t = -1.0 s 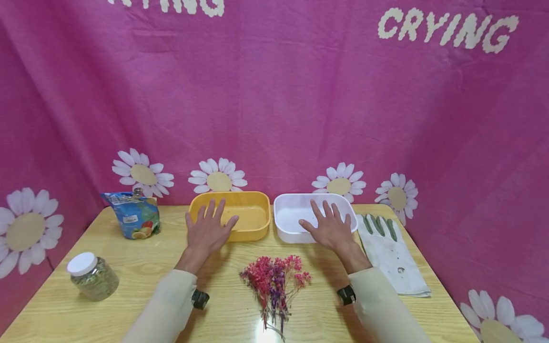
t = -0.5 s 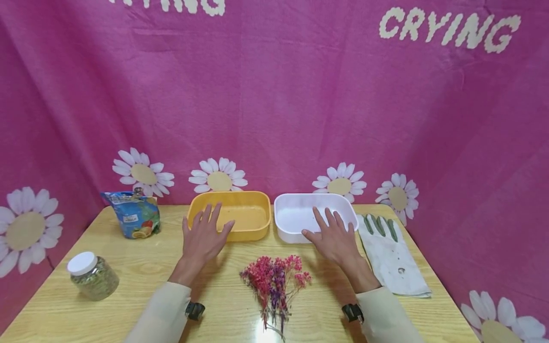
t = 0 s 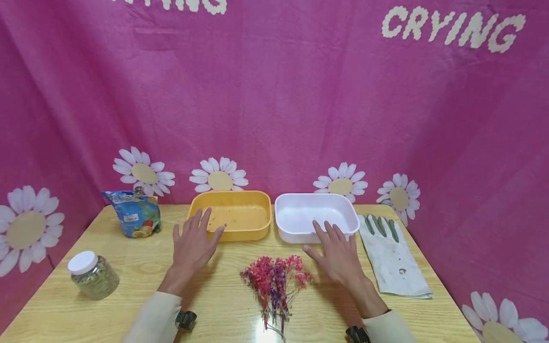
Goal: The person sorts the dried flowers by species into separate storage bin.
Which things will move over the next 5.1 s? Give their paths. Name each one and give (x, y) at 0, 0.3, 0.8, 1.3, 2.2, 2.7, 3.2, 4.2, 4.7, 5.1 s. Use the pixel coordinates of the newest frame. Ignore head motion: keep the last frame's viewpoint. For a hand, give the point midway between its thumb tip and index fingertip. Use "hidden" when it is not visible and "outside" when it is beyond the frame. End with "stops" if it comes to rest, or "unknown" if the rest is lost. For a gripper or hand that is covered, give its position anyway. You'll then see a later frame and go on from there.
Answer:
branching pink dried flower sprig: (293, 272) (293, 272) (293, 272) (293, 272) (291, 269) (291, 265) (288, 260) (288, 264) (292, 257) (296, 250)
left hand: (222, 216) (217, 218) (211, 220) (204, 220) stops
right hand: (311, 231) (309, 241) (301, 259) (299, 276) (283, 290) (289, 285) (294, 280) (289, 291) (292, 282) (294, 276)

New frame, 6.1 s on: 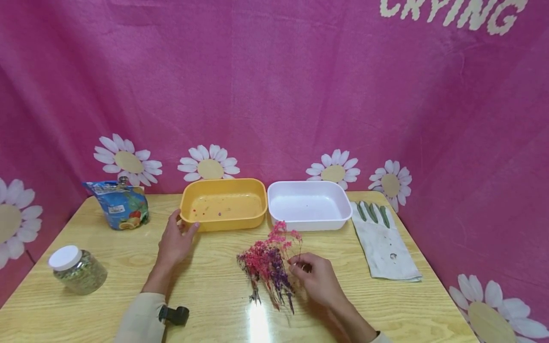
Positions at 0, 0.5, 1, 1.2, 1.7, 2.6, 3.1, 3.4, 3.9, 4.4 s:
branching pink dried flower sprig: (284, 241) (291, 235) (285, 240) (289, 240) (289, 249) (311, 232) (309, 233) (298, 241) (294, 244) (279, 255)
right hand: (292, 263) (294, 258) (295, 262) (293, 264) (298, 267) (301, 255) (300, 260) (295, 265) (288, 269) (281, 280)

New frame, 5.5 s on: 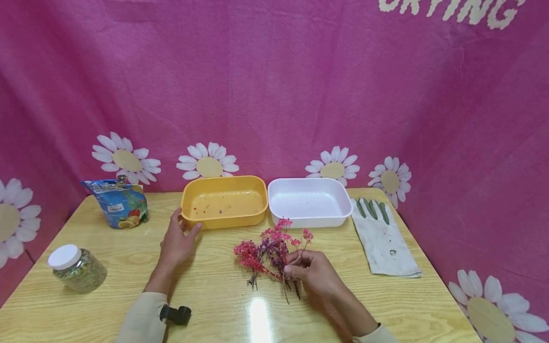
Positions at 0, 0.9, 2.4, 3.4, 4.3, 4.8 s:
branching pink dried flower sprig: (286, 238) (273, 199) (226, 198) stops
right hand: (287, 262) (274, 222) (257, 197) (267, 224) (271, 259) (273, 266)

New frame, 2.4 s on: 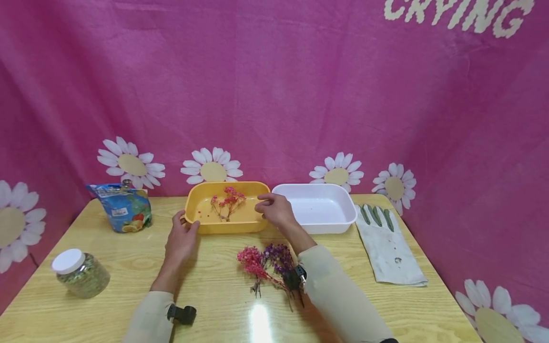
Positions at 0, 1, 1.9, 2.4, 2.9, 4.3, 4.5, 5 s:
dense pink dried flower sprig: (253, 263) (253, 263) (253, 263) (253, 265) (253, 265) (272, 218) (268, 214) (264, 201)
right hand: (260, 202) (271, 229) (275, 265) (277, 272) (277, 276) (279, 239) (275, 230) (270, 214)

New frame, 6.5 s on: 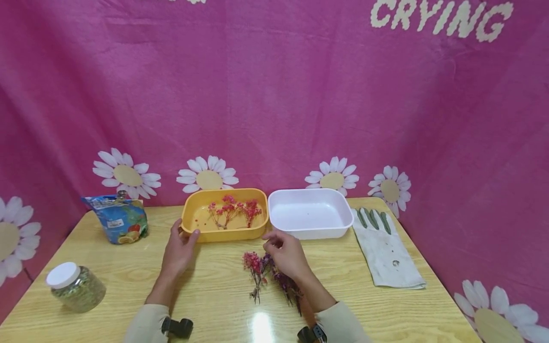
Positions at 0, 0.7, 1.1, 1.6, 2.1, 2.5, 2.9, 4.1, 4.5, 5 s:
small pink dried flower sprig: (252, 261) (252, 261) (252, 261) (252, 261) (258, 253) (260, 246) (263, 229) (252, 207) stops
right hand: (268, 238) (264, 264) (263, 268) (266, 268) (267, 256) (266, 249) (268, 234) (261, 210) (269, 217) (287, 224)

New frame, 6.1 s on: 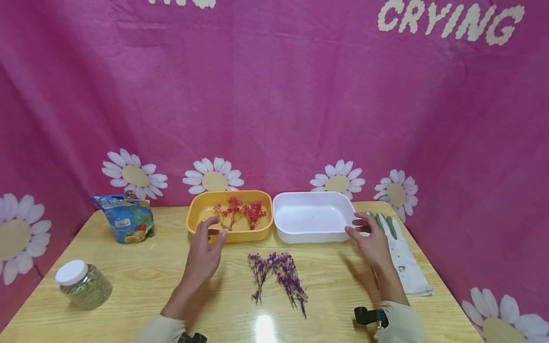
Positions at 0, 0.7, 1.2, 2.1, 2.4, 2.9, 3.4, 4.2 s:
small purple dried flower sprig: (260, 272) (260, 272) (260, 272) (259, 267) (258, 263) (254, 253) (256, 257) (266, 254)
left hand: (230, 222) (258, 249) (263, 270) (257, 279) (255, 276) (252, 268) (257, 268) (265, 264)

